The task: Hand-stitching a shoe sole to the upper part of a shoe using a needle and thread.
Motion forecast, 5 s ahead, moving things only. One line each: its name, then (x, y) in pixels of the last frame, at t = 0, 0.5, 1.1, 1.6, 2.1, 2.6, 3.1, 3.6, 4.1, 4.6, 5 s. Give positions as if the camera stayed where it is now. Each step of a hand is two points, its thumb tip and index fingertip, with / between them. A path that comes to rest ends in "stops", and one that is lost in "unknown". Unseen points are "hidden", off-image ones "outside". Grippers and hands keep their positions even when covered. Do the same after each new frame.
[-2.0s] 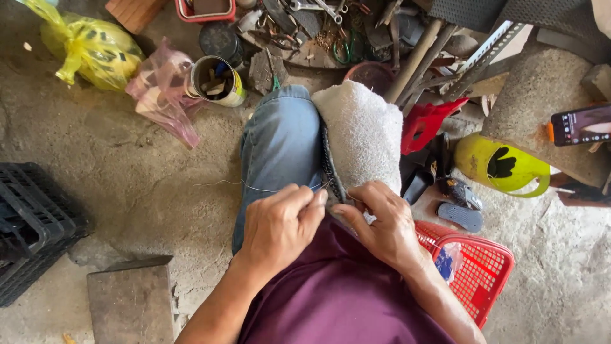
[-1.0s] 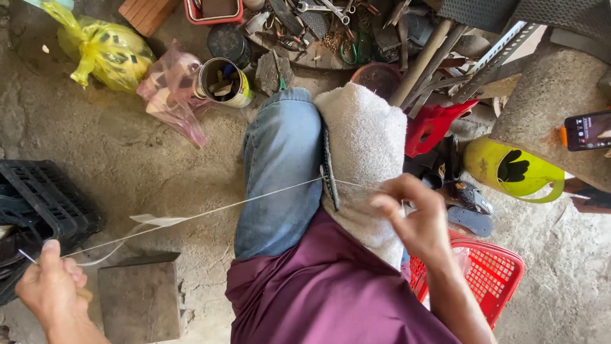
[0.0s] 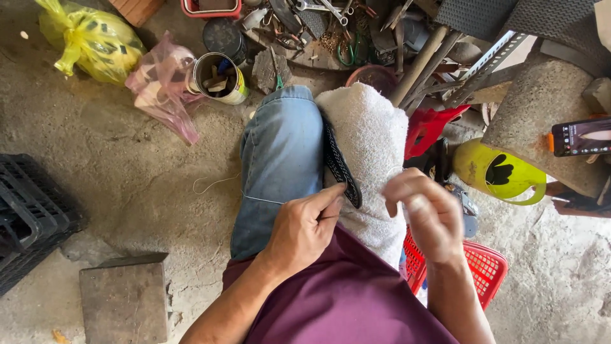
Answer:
black shoe sole with white stitching: (337, 164) (344, 160) (344, 151) (345, 149) (342, 148) (342, 157) (341, 161) (332, 168) (332, 168) (337, 167) (340, 161)
stitching awl needle: (332, 217) (349, 212) (368, 178) (367, 177) (367, 178) (346, 178) (343, 182) (252, 198) (276, 205) (327, 213) (337, 186)
white thread: (260, 200) (269, 197) (280, 190) (280, 190) (280, 190) (271, 189) (267, 192) (294, 190) (316, 198) (267, 200) (259, 199)
left hand: (338, 202)/(348, 188) (352, 196)/(361, 186) (347, 205)/(364, 187) (344, 201)/(364, 185) (347, 191)/(375, 174) (330, 187)/(342, 184) (341, 186)/(335, 187) (279, 209)/(234, 218) (300, 198)/(290, 214) (340, 214)/(341, 218) (342, 190)/(334, 191)
right hand: (415, 201)/(390, 205) (366, 207)/(375, 198) (385, 184)/(386, 196) (376, 189)/(388, 200) (370, 191)/(376, 191) (378, 180)/(382, 160) (364, 186)/(359, 175) (365, 198)/(362, 184) (385, 247)/(380, 243) (352, 198)/(352, 182) (365, 197)/(365, 196)

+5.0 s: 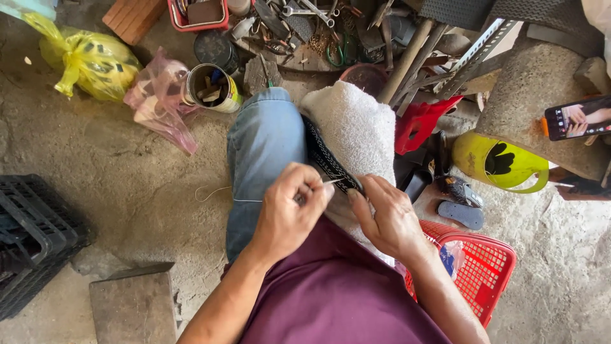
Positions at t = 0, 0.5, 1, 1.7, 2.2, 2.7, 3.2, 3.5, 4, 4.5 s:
black shoe sole with white stitching: (327, 160) (329, 153) (335, 154) (331, 153) (332, 152) (331, 151) (336, 150) (335, 150) (335, 149) (329, 148)
stitching awl needle: (323, 184) (347, 194) (347, 198) (347, 203) (357, 215) (363, 213) (364, 172) (368, 172) (368, 172) (354, 173)
white thread: (246, 201) (255, 199) (267, 196) (258, 192) (270, 192) (271, 191) (283, 184) stops
left hand: (328, 187)/(321, 189) (338, 175)/(343, 166) (198, 229)/(192, 235) (341, 198)/(342, 180) (349, 198)/(358, 181) (346, 195)/(360, 177) (342, 203)/(359, 179) (345, 201)/(366, 177) (346, 199)/(366, 177) (328, 191)/(357, 170)
right hand: (353, 193)/(354, 193) (366, 190)/(368, 195) (365, 189)/(364, 186) (370, 187)/(372, 190) (455, 173)/(442, 180) (369, 191)/(376, 186) (381, 177)/(385, 185) (380, 177)/(383, 185) (380, 176)/(386, 188) (361, 181)/(368, 191)

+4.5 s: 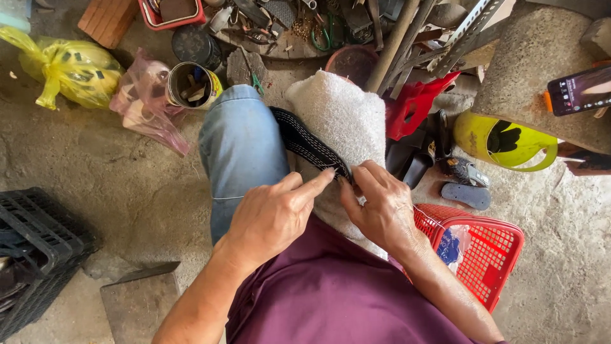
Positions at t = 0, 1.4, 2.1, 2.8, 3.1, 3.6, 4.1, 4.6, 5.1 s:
black shoe sole with white stitching: (309, 146) (300, 161) (296, 168) (291, 163) (290, 163) (299, 150) (304, 154) (305, 149) (300, 145)
stitching awl needle: (334, 172) hidden (300, 183) (266, 196) (261, 203) (281, 206) (323, 190) (330, 186) (320, 191)
white thread: (227, 198) (324, 181) (442, 202) (452, 244) (420, 226) (285, 191) (240, 198) (250, 193) (229, 200)
left hand: (308, 194)/(337, 169) (300, 190)/(300, 181) (283, 194)/(266, 202) (274, 194)/(277, 182) (270, 197)/(271, 189) (285, 209)/(290, 211) (317, 204)/(325, 205) (328, 210)/(333, 209) (316, 179)/(321, 137)
right hand: (344, 179)/(352, 188) (332, 186)/(328, 176) (327, 198)/(320, 170) (371, 265)/(358, 259) (297, 214)/(311, 175) (318, 184)/(331, 188) (329, 183)/(337, 185) (336, 180)/(341, 183) (337, 179)/(341, 181)

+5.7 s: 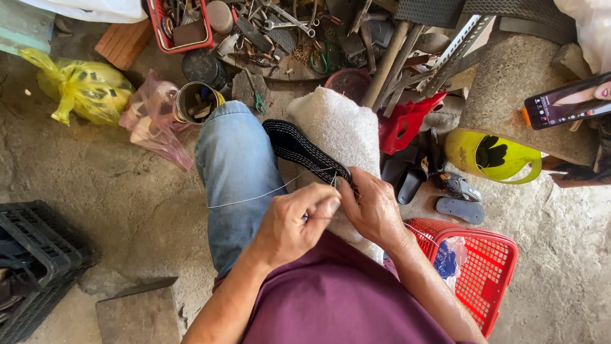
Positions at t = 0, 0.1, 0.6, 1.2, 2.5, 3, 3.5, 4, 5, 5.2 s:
black shoe sole with white stitching: (305, 153) (305, 152) (306, 152) (328, 160) (287, 155) (293, 165) (302, 151) (298, 146) (297, 156) (294, 150)
stitching awl needle: (317, 218) (327, 199) (298, 211) (113, 235) (295, 178) (300, 205) (279, 163) (325, 164) (313, 173) (308, 174)
white thread: (253, 198) (233, 202) (322, 185) (246, 206) (220, 202) (209, 199) (201, 190) (213, 161) stops
left hand: (336, 200)/(342, 197) (317, 178)/(320, 172) (311, 213)/(314, 197) (104, 248)/(110, 250) (280, 188)/(292, 170) (298, 199)/(305, 185) (268, 186)/(276, 165) (307, 192)/(323, 170) (287, 196)/(311, 174) (295, 194)/(321, 170)
right hand: (343, 181)/(346, 188) (343, 181)/(346, 187) (343, 181)/(350, 191) (337, 197)/(343, 181) unknown

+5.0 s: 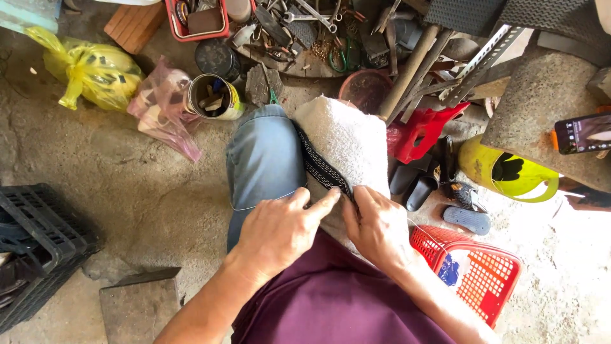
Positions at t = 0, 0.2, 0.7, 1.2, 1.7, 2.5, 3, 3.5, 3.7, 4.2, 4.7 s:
black shoe sole with white stitching: (322, 168) (319, 163) (312, 171) (308, 172) (307, 177) (303, 178) (309, 175) (318, 170) (316, 165) (314, 158) (321, 160)
stitching awl needle: (341, 191) (336, 192) (323, 194) (319, 196) (314, 198) (262, 222) (308, 206) (322, 201) (329, 199) (333, 196) (335, 207)
white thread: (253, 206) (253, 206) (335, 205) (308, 227) (309, 213) (258, 221) (225, 222) (236, 222) (219, 227) (231, 217) (258, 213)
left hand: (312, 214)/(339, 192) (319, 211)/(348, 187) (308, 208)/(316, 202) (307, 202)/(306, 207) (312, 207)/(307, 199) (286, 217)/(270, 234) (304, 204)/(302, 195) (330, 230)/(343, 218) (321, 194)/(324, 161) (326, 183)/(328, 175) (178, 266)/(182, 264)
right hand: (346, 200)/(355, 211) (348, 200)/(357, 210) (381, 182)/(387, 167) (356, 220)/(348, 217) (333, 211)/(326, 192) (367, 262)/(350, 260) (323, 207)/(328, 188) (346, 197)/(346, 201) (351, 194)/(349, 201) (353, 189)/(350, 200) (358, 180)/(357, 200)

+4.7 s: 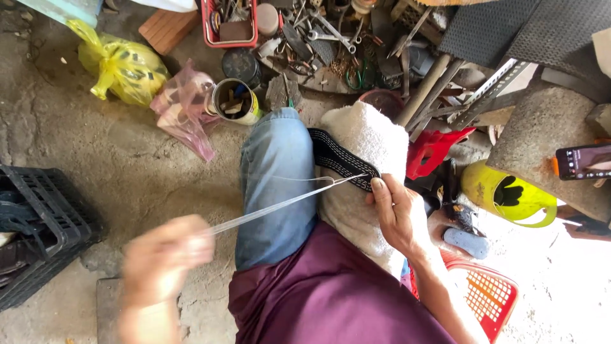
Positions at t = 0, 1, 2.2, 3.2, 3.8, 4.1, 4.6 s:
black shoe sole with white stitching: (342, 161) (336, 172) (349, 161) (347, 160) (343, 161) stops
stitching awl needle: (352, 205) (353, 225) (376, 179) (382, 181) (373, 182) stops
left hand: (198, 248)/(201, 248) (342, 217)/(354, 196) (352, 202)/(370, 175) (353, 206)/(381, 180) (342, 211)/(371, 184) stops
right hand: (376, 181)/(373, 201) (406, 178)/(405, 180) (392, 191)/(391, 191) (387, 186)/(383, 196) (379, 191)/(384, 203) stops

